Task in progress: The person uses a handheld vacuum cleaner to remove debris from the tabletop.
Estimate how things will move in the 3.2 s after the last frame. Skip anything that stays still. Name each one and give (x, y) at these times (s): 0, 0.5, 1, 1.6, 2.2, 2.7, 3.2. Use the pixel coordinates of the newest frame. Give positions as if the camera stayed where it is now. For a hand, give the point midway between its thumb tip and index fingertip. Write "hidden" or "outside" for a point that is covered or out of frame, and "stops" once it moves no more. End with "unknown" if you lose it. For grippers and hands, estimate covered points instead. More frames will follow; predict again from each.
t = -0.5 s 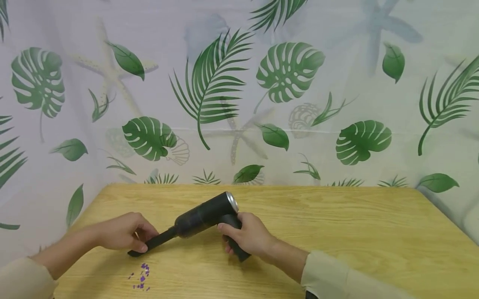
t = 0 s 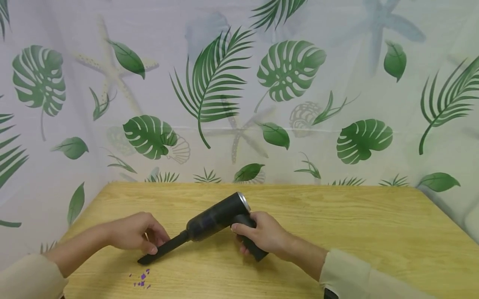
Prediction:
black handheld vacuum cleaner: (214, 220) (211, 223) (202, 222) (218, 228) (207, 230) (230, 217) hidden
left hand: (178, 240) (172, 247) (165, 251) (173, 259) (161, 271) (187, 245) unknown
right hand: (243, 220) (239, 226) (232, 224) (245, 229) (238, 229) (257, 219) unknown

